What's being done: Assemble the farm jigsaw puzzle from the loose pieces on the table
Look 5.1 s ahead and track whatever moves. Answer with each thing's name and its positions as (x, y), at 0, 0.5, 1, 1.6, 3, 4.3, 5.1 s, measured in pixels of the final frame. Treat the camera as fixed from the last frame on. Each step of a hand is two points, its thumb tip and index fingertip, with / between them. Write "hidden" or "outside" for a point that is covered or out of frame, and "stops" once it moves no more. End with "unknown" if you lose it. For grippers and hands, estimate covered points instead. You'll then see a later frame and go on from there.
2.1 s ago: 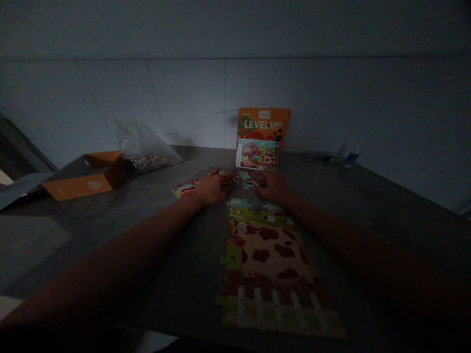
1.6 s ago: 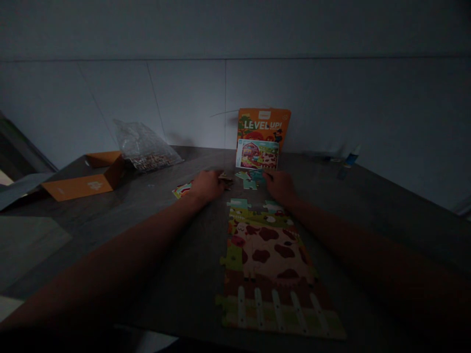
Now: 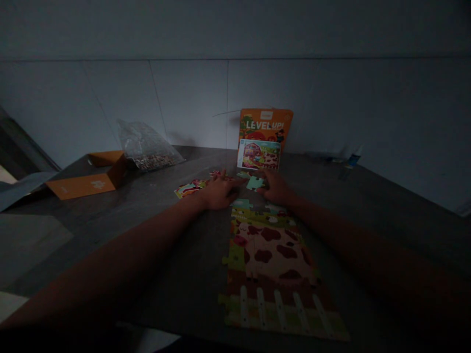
mint green sky puzzle piece: (255, 183) (252, 180) (251, 176) (257, 186) (257, 188) (260, 201) (260, 203)
left hand: (235, 195)/(246, 179) (237, 198)/(246, 181) (238, 186)/(246, 175) (242, 189)/(250, 177) (247, 195)/(252, 178) (250, 210)/(252, 197) (250, 208)/(254, 198)
right hand: (259, 191)/(255, 173) (257, 181)/(258, 178) (258, 180)/(259, 180) (265, 192)/(262, 189) (263, 196)/(258, 178) (265, 211)/(267, 197) (264, 212)/(266, 198)

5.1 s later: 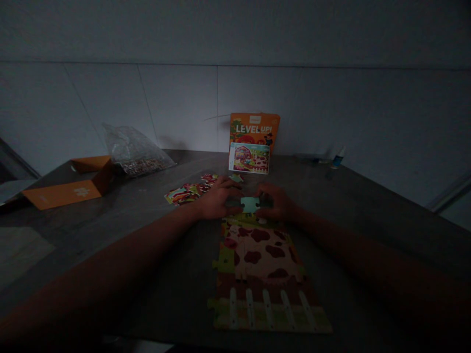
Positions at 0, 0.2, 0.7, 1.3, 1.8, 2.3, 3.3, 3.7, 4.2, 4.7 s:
left hand: (240, 211)/(245, 200) (241, 211)/(243, 202) (240, 211)/(245, 203) (239, 214)/(245, 215) (240, 214)/(245, 216) (241, 211)/(243, 217) (232, 207)/(231, 212) (233, 210)/(230, 212) (234, 211)/(231, 213) (236, 208)/(234, 211)
right hand: (254, 214)/(256, 200) (253, 213)/(255, 202) (252, 211)/(253, 204) (252, 211)/(253, 203) (252, 211)/(253, 204) (252, 210)/(248, 205) (263, 208)/(257, 213) (264, 208)/(252, 210) (247, 241)/(234, 241) (230, 318)/(216, 286)

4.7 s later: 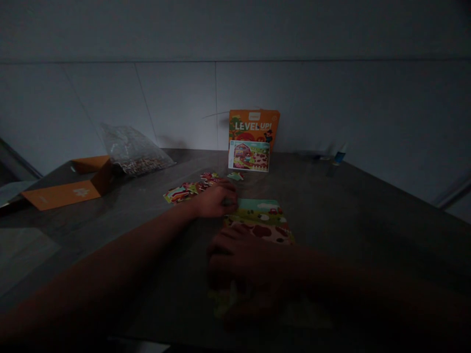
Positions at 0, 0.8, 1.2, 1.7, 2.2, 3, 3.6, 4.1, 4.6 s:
assembled cow and fence puzzle section: (263, 257) (266, 249) stops
dark red and teal puzzle piece: hidden hidden hidden (218, 184) (228, 188) (231, 189) (225, 181) hidden hidden
left hand: (236, 206)/(233, 210) (216, 189)/(221, 181) (212, 192)/(214, 178) (216, 189)/(213, 184) (216, 185)/(216, 182) (230, 195)/(230, 189) (221, 182)/(220, 181) (204, 177)/(199, 174) (218, 189)/(210, 181)
right hand: (229, 318)/(215, 286) (223, 288)/(223, 263) (223, 284)/(231, 266) (253, 198)/(270, 207) (246, 210)/(263, 217) stops

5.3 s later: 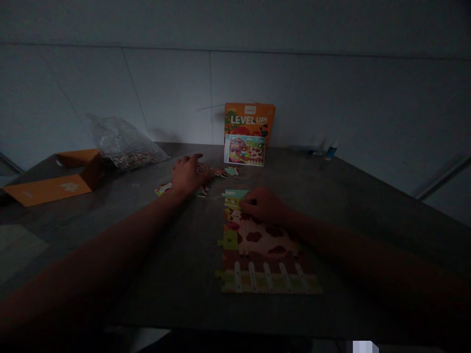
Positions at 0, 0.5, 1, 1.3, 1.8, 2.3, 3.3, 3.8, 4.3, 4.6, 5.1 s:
orange, green and blue puzzle piece: hidden (195, 165) (240, 181) (242, 182) (241, 185) (237, 194) (214, 218) (205, 234) (205, 242) (190, 168) hidden
left hand: (209, 173)/(201, 155) (203, 166)/(189, 147) (240, 189)/(242, 173) (234, 185)/(243, 170) (229, 183)/(235, 181) (235, 190)/(237, 186) (214, 217)/(218, 209) (206, 229)/(204, 225) (204, 243)/(196, 236) (183, 166)/(184, 173) (184, 180)/(168, 186)
right hand: (241, 203)/(257, 208) (241, 203)/(259, 208) (244, 180)/(242, 191) (245, 183)/(245, 191) (245, 182)/(250, 193) (240, 193)/(246, 201) (234, 209)/(234, 211) (231, 219)/(229, 207) (229, 226)/(228, 206) stops

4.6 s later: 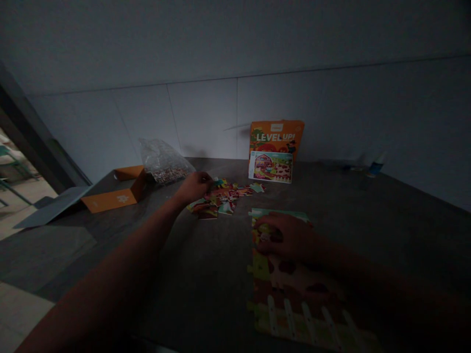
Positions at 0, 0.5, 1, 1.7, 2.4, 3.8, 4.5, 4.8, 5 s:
pink and yellow-green puzzle piece: hidden hidden hidden hidden hidden hidden (253, 200) (262, 217) (262, 222)
left hand: (213, 183)/(213, 190) (212, 196)/(197, 200) (208, 209)/(199, 206) (219, 198)/(215, 191) (221, 193)/(216, 181) (218, 193)/(220, 180) (248, 195)/(244, 195) (263, 219)/(250, 216) (259, 228)/(246, 221)
right hand: (258, 247)/(255, 228) (258, 248)/(255, 228) (258, 247)/(255, 227) (260, 237)/(256, 228) (265, 225)/(261, 225) (265, 225)/(260, 225) (262, 220)/(264, 226) (270, 220)/(264, 219) (271, 220)/(267, 224)

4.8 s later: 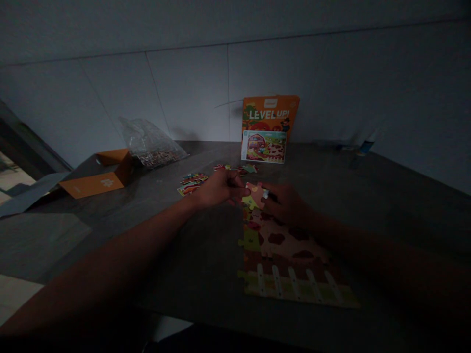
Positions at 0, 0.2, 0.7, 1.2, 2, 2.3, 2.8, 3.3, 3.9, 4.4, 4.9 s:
pink and yellow-green puzzle piece: (254, 195) (253, 199) (253, 199) (253, 199) (252, 203) (251, 203) (206, 169) hidden hidden hidden hidden
left hand: (255, 196)/(241, 194) (251, 205)/(238, 199) (249, 206)/(237, 201) (249, 205)/(237, 200) (248, 207)/(243, 206) (248, 207)/(241, 208) (208, 165)/(206, 170) (198, 189)/(190, 182) (192, 176)/(189, 175) (229, 188)/(209, 187) (228, 182)/(214, 179)
right hand: (261, 197)/(256, 198) (262, 198)/(259, 202) (263, 187)/(272, 202) (262, 192)/(273, 204) (261, 194)/(275, 206) (261, 193)/(272, 206) (258, 194)/(264, 206) (257, 195)/(265, 207) (256, 196)/(265, 208) (256, 197)/(265, 208) (250, 217)/(243, 209)

